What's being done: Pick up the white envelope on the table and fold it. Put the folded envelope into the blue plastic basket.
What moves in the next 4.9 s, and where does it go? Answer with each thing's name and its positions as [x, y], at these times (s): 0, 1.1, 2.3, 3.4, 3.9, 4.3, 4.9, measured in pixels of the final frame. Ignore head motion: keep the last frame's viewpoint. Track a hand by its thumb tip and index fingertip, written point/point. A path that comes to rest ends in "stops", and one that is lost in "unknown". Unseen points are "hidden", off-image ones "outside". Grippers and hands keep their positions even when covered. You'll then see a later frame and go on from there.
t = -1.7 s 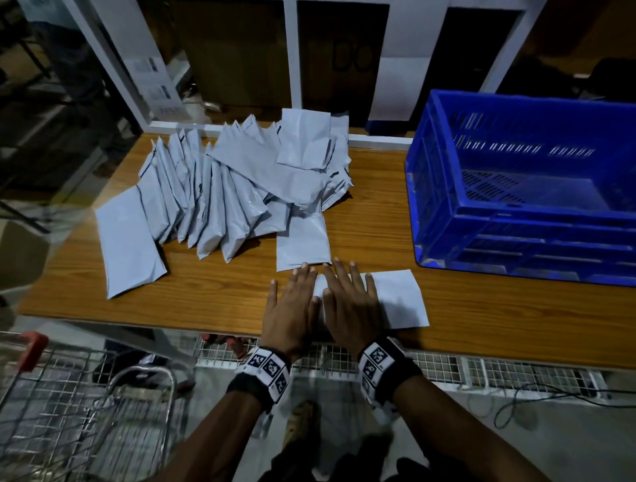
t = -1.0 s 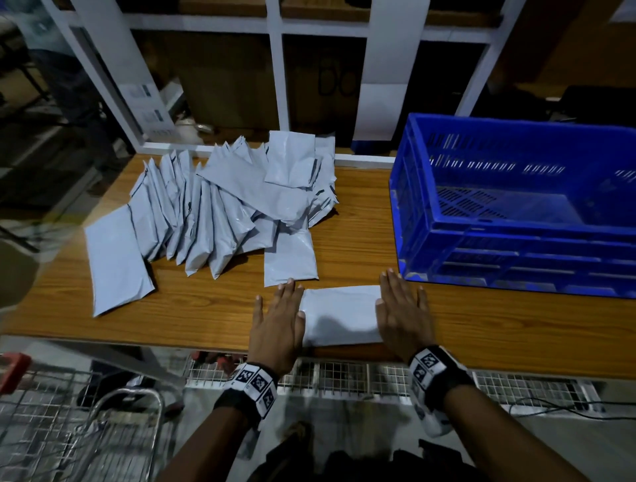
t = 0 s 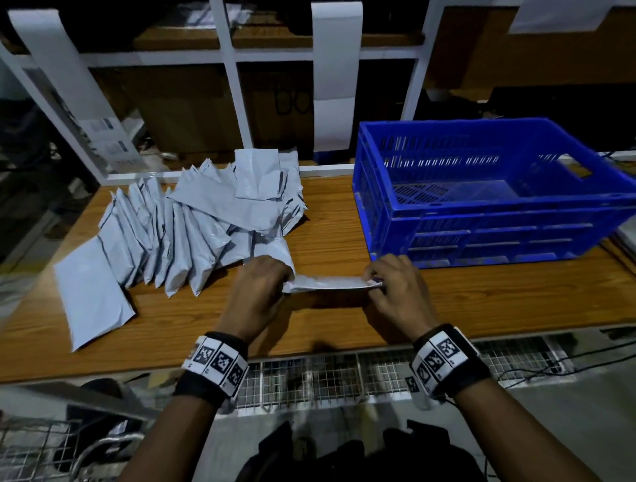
white envelope: [331, 284] [332, 318] [337, 319] [338, 322] [385, 315] [449, 304] [496, 182]
left hand: [285, 297]/[289, 283] [306, 304]/[308, 288] [295, 312]/[297, 297] [304, 301]/[304, 292] [354, 285]/[359, 255] [430, 276]/[446, 241] [421, 166]/[405, 143]
right hand: [374, 291]/[368, 282] [325, 308]/[326, 294] [339, 298]/[353, 277] [351, 303]/[362, 279] [401, 301]/[406, 306] [458, 295]/[467, 307] [521, 173]/[519, 178]

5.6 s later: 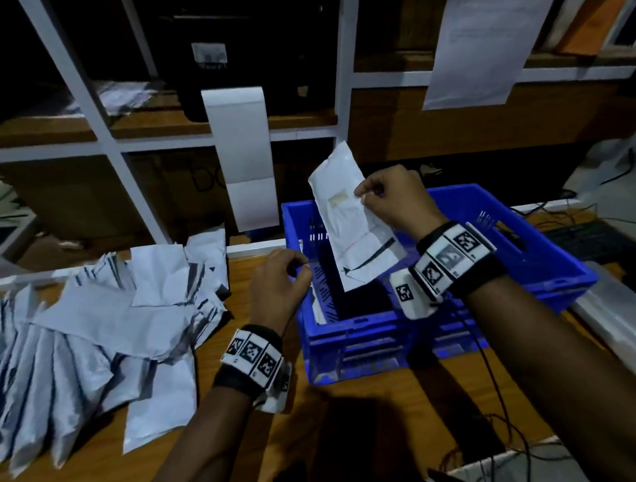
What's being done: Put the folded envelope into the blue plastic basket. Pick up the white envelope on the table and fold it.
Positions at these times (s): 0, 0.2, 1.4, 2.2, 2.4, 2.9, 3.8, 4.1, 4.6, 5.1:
white envelope: [352, 219] [343, 232] [325, 289] [320, 288] stops
left hand: [305, 269]/[307, 266] [305, 264]/[306, 260] [303, 265]/[305, 262] [304, 265]/[305, 263] [304, 265]/[304, 263] [299, 276]/[300, 263] outside outside outside outside
right hand: [365, 196]/[354, 195] [355, 225]/[350, 221] [325, 283]/[323, 270] [326, 272]/[323, 264] [330, 266]/[322, 256] [339, 231]/[331, 221] [208, 476]/[198, 471] outside/[146, 463] outside outside

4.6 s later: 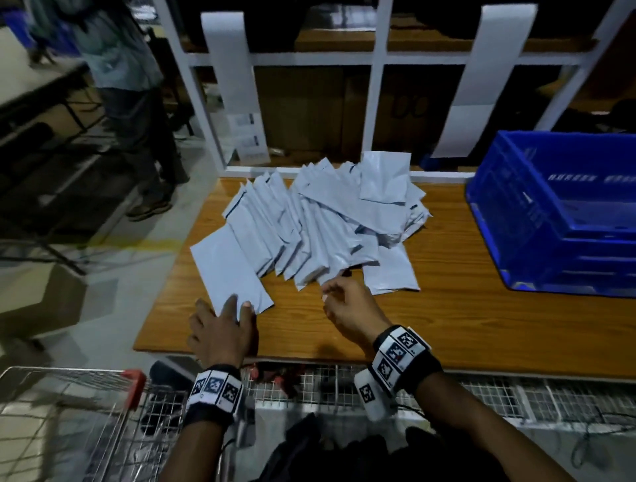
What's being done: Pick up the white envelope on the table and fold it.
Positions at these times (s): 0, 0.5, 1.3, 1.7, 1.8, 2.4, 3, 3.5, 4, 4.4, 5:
white envelope: [230, 273] [271, 310] [460, 324] [481, 325] [483, 324] [478, 323] [477, 321] [477, 322] [480, 327] [472, 327] [474, 327]
left hand: [247, 305]/[231, 296] [285, 348]/[286, 349] [430, 324]/[421, 311] [460, 330]/[465, 315] [463, 323]/[460, 309] [471, 321]/[457, 301] [471, 318]/[458, 300] [442, 316]/[431, 290] [441, 316]/[424, 291] [434, 317]/[424, 292] [434, 317]/[426, 291]
right hand: [323, 296]/[320, 291] [305, 316]/[313, 302] [487, 315]/[488, 320] [507, 317]/[499, 301] [513, 316]/[500, 303] [498, 315]/[488, 294] [483, 320]/[474, 300] [507, 323]/[502, 301] [457, 312]/[448, 296] [440, 316]/[436, 296] [477, 320]/[474, 296]

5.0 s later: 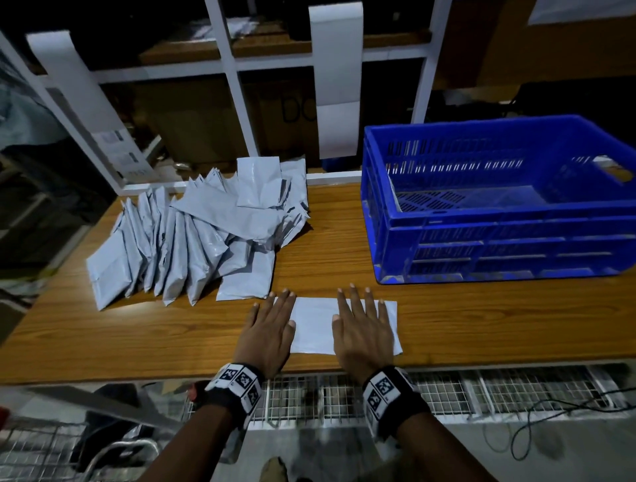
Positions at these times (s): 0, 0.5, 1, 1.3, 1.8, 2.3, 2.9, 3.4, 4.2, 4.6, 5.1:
white envelope: [332, 326] [336, 326] [341, 346] [339, 323] stops
left hand: [290, 320]/[292, 293] [291, 319]/[294, 294] [297, 348]/[293, 297] [294, 326]/[287, 298] [297, 364]/[304, 354] [306, 322]/[306, 307] [305, 324]/[303, 298] [337, 319]/[334, 295] [324, 320]/[319, 297] [300, 319]/[292, 294] [300, 320]/[296, 294]
right hand: [339, 318]/[344, 294] [375, 316]/[384, 298] [377, 326]/[374, 320] [382, 302]/[374, 278] [413, 338]/[393, 331] [348, 311]/[342, 296] [345, 317]/[352, 292] [361, 315]/[368, 291] [367, 315]/[373, 294] [367, 313]/[372, 291] [319, 318]/[322, 298]

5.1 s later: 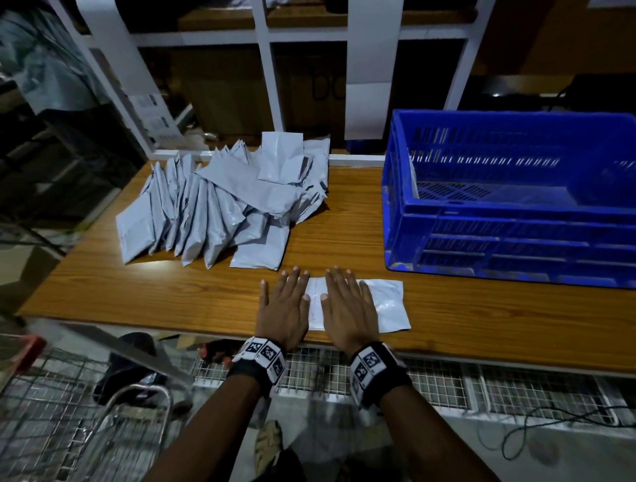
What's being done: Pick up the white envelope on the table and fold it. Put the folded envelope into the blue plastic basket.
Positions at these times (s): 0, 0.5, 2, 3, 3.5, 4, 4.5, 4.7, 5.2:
white envelope: [343, 304] [338, 306] [454, 303] [524, 154] [467, 103] [474, 147] [446, 153] [445, 173] [432, 180]
left hand: [306, 294]/[305, 270] [303, 295]/[303, 270] [409, 286]/[444, 258] [407, 142]/[405, 131] [405, 153]/[410, 150] [410, 149]/[407, 153] [413, 146]/[403, 152] stops
right hand: [324, 295]/[330, 277] [376, 299]/[387, 274] [472, 302]/[476, 285] [541, 166]/[547, 161] [484, 121]/[470, 116] [468, 141]/[468, 146] [446, 153]/[448, 154] [442, 177]/[441, 173] [425, 190]/[424, 187]

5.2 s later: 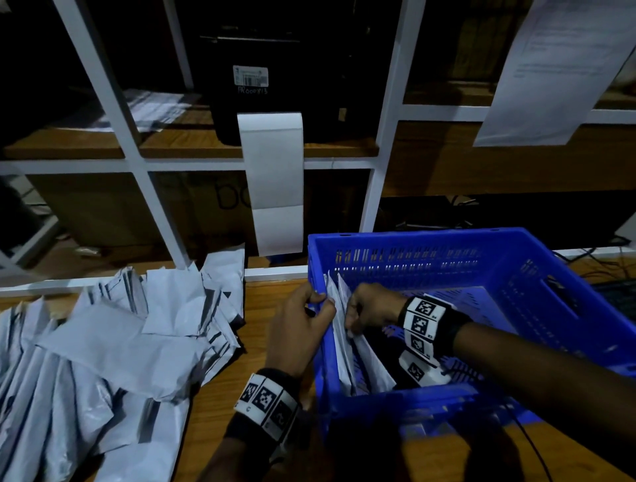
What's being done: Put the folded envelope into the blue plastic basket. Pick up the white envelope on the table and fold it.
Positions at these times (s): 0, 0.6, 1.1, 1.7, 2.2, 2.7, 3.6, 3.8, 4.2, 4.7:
white envelope: [362, 342] [355, 340] [349, 339] [344, 343] [344, 343] [344, 343] hidden hidden hidden hidden
left hand: [332, 300]/[321, 310] [332, 299]/[320, 309] [332, 301]/[321, 309] [333, 301]/[323, 308] [326, 317]/[326, 301] outside/[273, 453] outside outside outside outside
right hand: [355, 332]/[353, 328] [339, 281]/[334, 298] [331, 264]/[333, 290] [356, 250]/[362, 271] [363, 304]/[364, 287] [349, 438]/[343, 403] outside outside/[12, 478] outside outside

